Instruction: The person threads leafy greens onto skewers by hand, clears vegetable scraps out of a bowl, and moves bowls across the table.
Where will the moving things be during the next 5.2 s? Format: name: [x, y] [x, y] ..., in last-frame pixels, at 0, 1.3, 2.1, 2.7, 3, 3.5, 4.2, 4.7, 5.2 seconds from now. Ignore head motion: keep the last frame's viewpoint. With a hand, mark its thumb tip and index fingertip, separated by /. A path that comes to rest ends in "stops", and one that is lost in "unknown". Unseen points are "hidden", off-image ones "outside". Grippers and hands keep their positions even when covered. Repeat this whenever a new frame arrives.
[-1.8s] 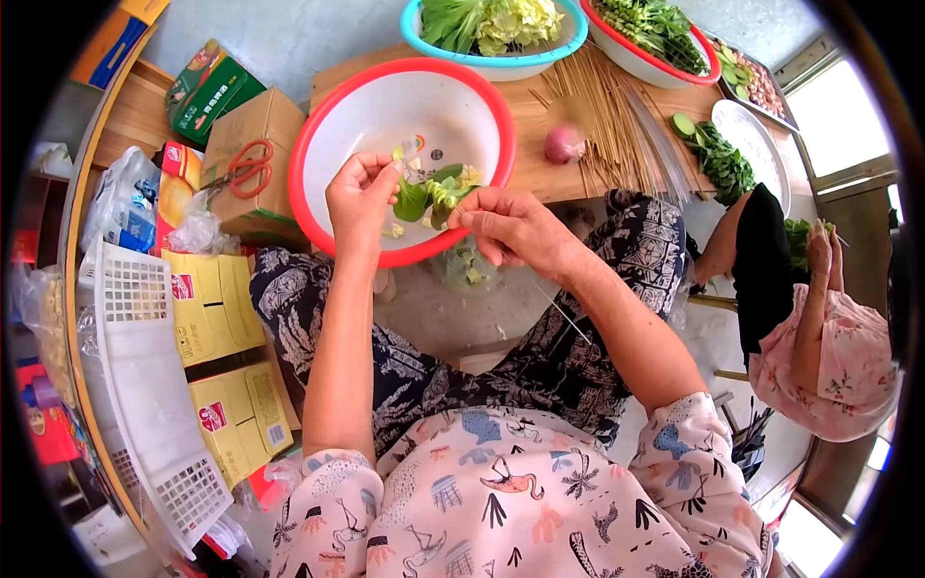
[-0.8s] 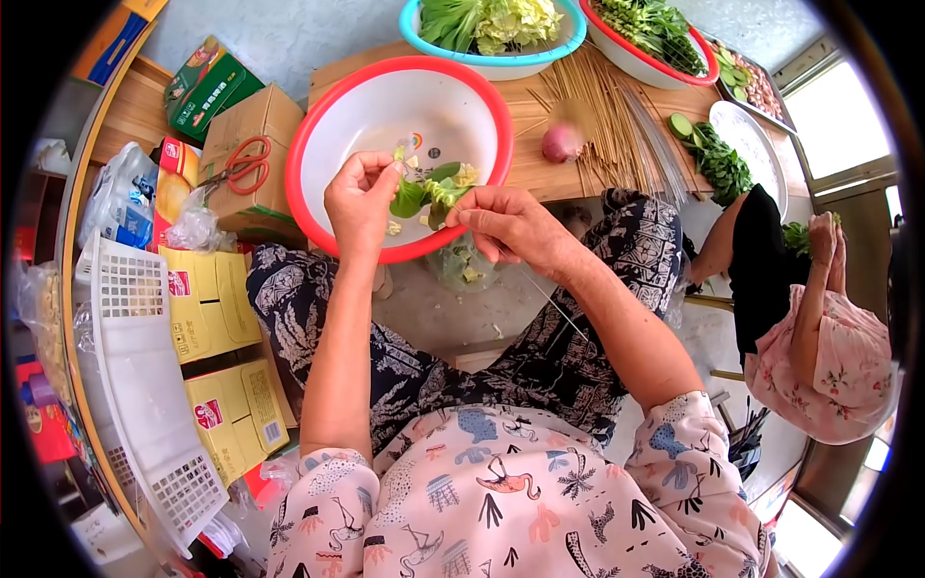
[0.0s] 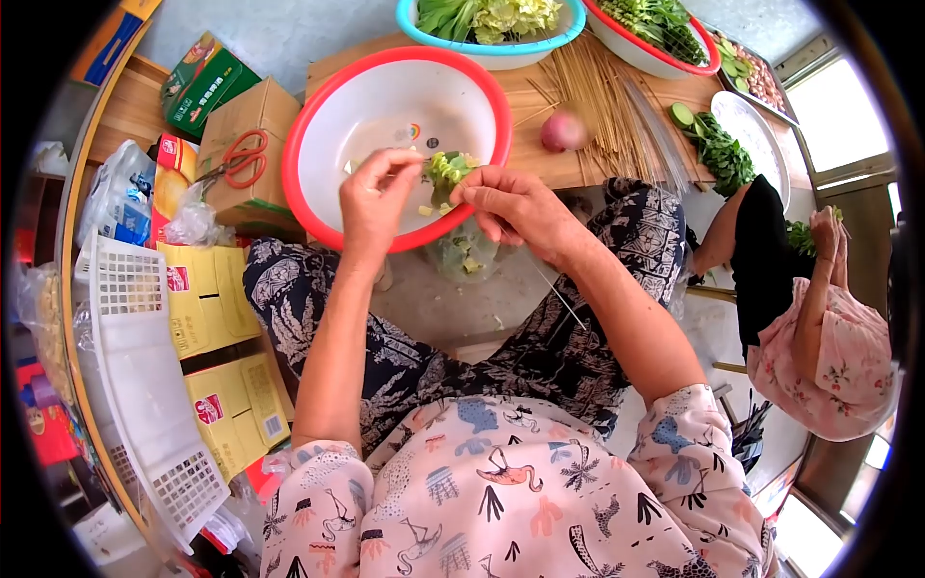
metal skewer with leafy greens: [448, 176] [470, 154] [467, 169] [455, 178] [455, 178] [453, 180] [453, 178] [466, 168] [484, 137]
green bok choy leaf: hidden [417, 165] [405, 161] [403, 204] [415, 201] [424, 204] [428, 195] [441, 182] hidden
left hand: [409, 165]/[412, 158] [391, 178]/[390, 167] [362, 147]/[367, 137] [402, 146]/[397, 131] [399, 147]/[399, 138] [407, 149]/[398, 139] [408, 149]/[400, 141] [432, 155]/[428, 146] [367, 146]/[370, 146]
right hand: [471, 191]/[461, 203] [503, 167]/[486, 178] [489, 183]/[477, 195] [473, 196]/[463, 211] [473, 198]/[464, 211] [471, 200]/[465, 215] [472, 199]/[466, 214] [477, 188]/[469, 200] [510, 152]/[494, 162]

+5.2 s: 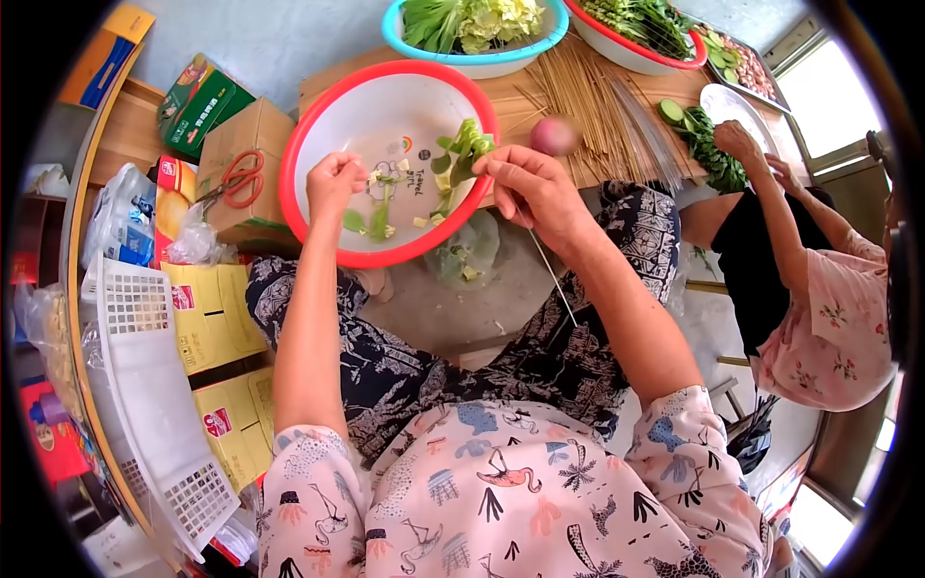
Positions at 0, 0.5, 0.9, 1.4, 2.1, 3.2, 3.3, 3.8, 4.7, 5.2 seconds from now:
metal skewer with leafy greens: [467, 150] [459, 152] [450, 173] [438, 187] [439, 192] [435, 192] [435, 193] [435, 196] [547, 80] [514, 101]
green bok choy leaf: [380, 217] [376, 221] [390, 188] [395, 184] [404, 187] [402, 189] [401, 190] [398, 195] hidden hidden
left hand: [359, 162]/[362, 162] [386, 198]/[377, 196] [379, 169]/[376, 163] [375, 158]/[380, 153] [383, 159]/[393, 153] [385, 160]/[394, 155] [385, 161]/[394, 156] [384, 164]/[389, 159] [332, 156]/[337, 152] [367, 233]/[369, 231]
right hand: [493, 164]/[478, 174] [488, 164]/[473, 175] [473, 188]/[461, 201] [464, 206]/[455, 220] [460, 212]/[451, 225] [461, 214]/[452, 227] [462, 215]/[452, 227] [463, 216]/[452, 228] [575, 110]/[552, 105] [555, 121]/[534, 119]

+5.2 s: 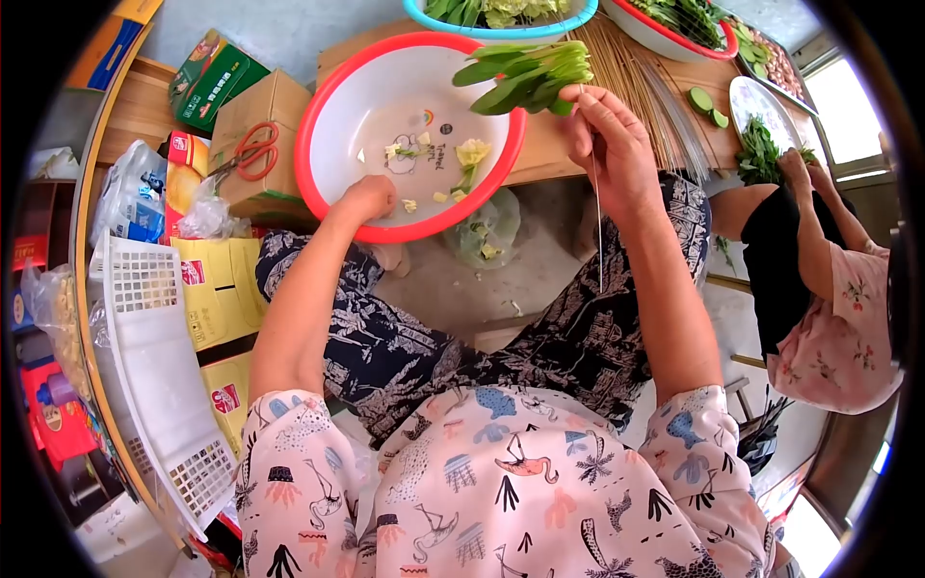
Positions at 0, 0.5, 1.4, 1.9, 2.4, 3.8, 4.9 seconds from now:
metal skewer with leafy greens: [546, 75] [522, 89] [448, 167] [452, 163] hidden [518, 99] [561, 74]
left hand: [385, 207]/[387, 205] [389, 213]/[388, 210] [391, 132]/[400, 123] [399, 127]/[413, 117] [401, 130]/[414, 118] [365, 134]/[370, 127] [371, 152]/[360, 139]
right hand: [589, 98]/[566, 95] [559, 112]/[535, 116] [485, 186]/[472, 201] [487, 183]/[474, 199] unknown

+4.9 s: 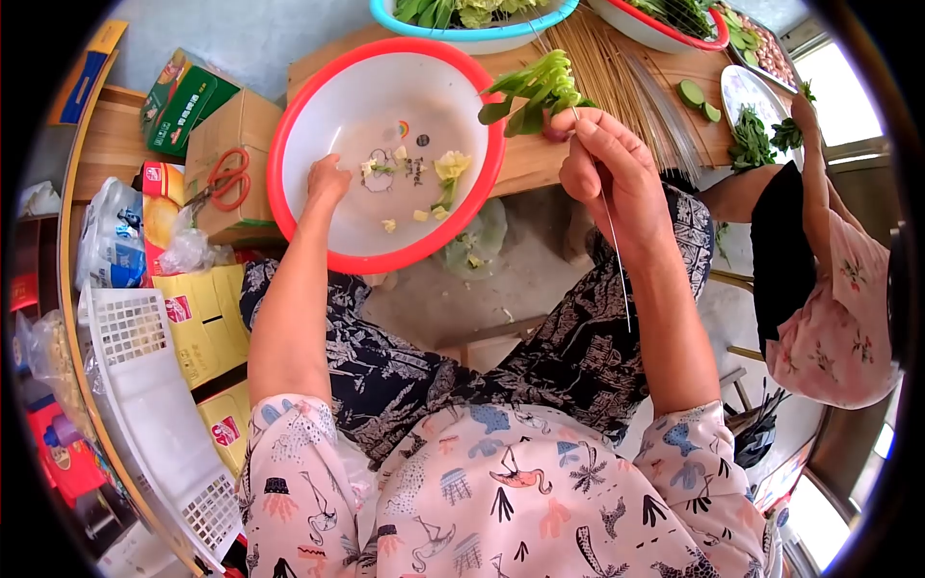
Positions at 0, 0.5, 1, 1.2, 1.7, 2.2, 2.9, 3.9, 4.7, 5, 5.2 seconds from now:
metal skewer with leafy greens: [543, 90] [567, 90] [510, 148] [494, 168] [423, 229] [360, 280] [368, 250] [373, 245] [368, 248] stops
left hand: [347, 168]/[335, 155] [384, 141]/[391, 132] [510, 130]/[527, 111] [494, 152]/[508, 138] [429, 202]/[448, 188] [356, 260]/[376, 233] [354, 219]/[369, 206] [353, 220]/[364, 206] [339, 217]/[348, 202] [333, 214]/[343, 200] [329, 217]/[339, 202]
right hand: [586, 123]/[556, 124] [592, 125]/[564, 129] [558, 170]/[532, 188] [549, 182]/[525, 202] [492, 239]/[478, 252] [422, 280]/[417, 288] [425, 248]/[418, 262] stops

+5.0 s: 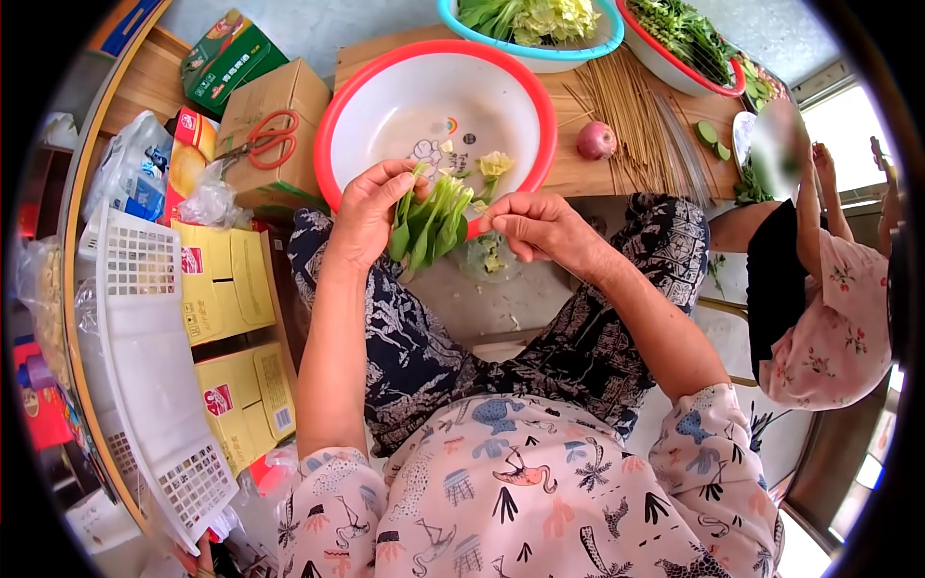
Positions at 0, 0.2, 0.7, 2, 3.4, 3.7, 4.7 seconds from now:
left hand: [407, 175]/[416, 166] [404, 176]/[413, 166] [399, 179]/[407, 171] [427, 201]/[430, 186] [411, 195]/[421, 180] [412, 194]/[420, 176] [432, 216]/[431, 200]

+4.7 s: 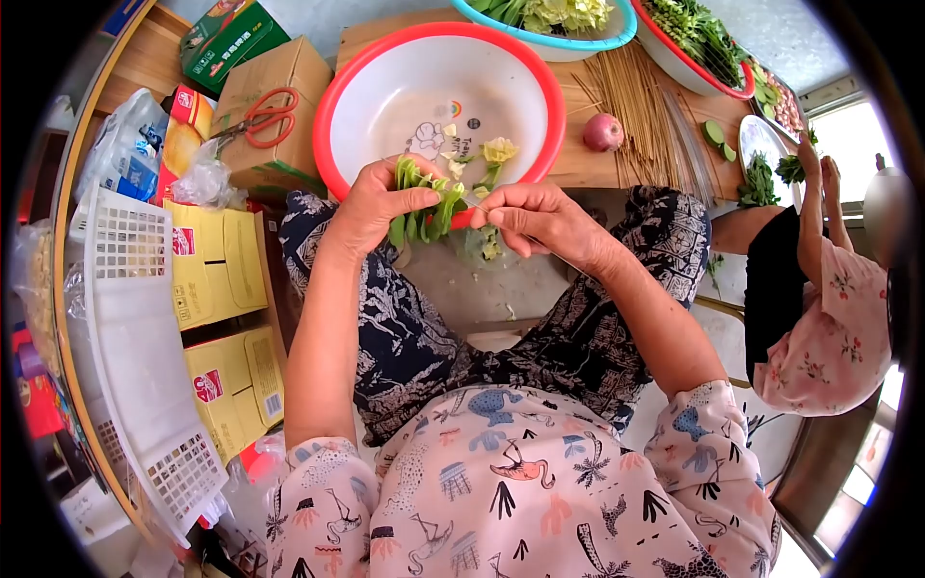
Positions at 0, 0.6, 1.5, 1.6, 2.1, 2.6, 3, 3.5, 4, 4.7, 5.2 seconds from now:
metal skewer with leafy greens: [431, 202] [427, 208] [428, 192] [427, 192] [419, 196] [392, 129] outside outside outside outside outside
white bowl with red rim and cartoon print: [439, 123] [439, 123] [439, 123] [439, 123] [439, 123] [439, 123] [439, 123] [439, 123] [439, 123] [439, 125] [419, 106]
left hand: [435, 200]/[434, 183] [443, 204]/[447, 186] [416, 173]/[429, 158] [411, 171]/[424, 157] [412, 173]/[421, 157] [346, 134]/[356, 116] [348, 141]/[373, 132] [409, 152]/[419, 144] [421, 164]/[426, 150] [330, 172]/[320, 167] [347, 204]/[329, 186]
right hand: [494, 215]/[479, 227] [490, 216]/[473, 228] [496, 208]/[480, 222] [496, 207]/[481, 221] [497, 208]/[484, 216] [542, 182]/[534, 164] outside outside outside/[523, 2] [564, 135]/[565, 144] [536, 167]/[528, 159]

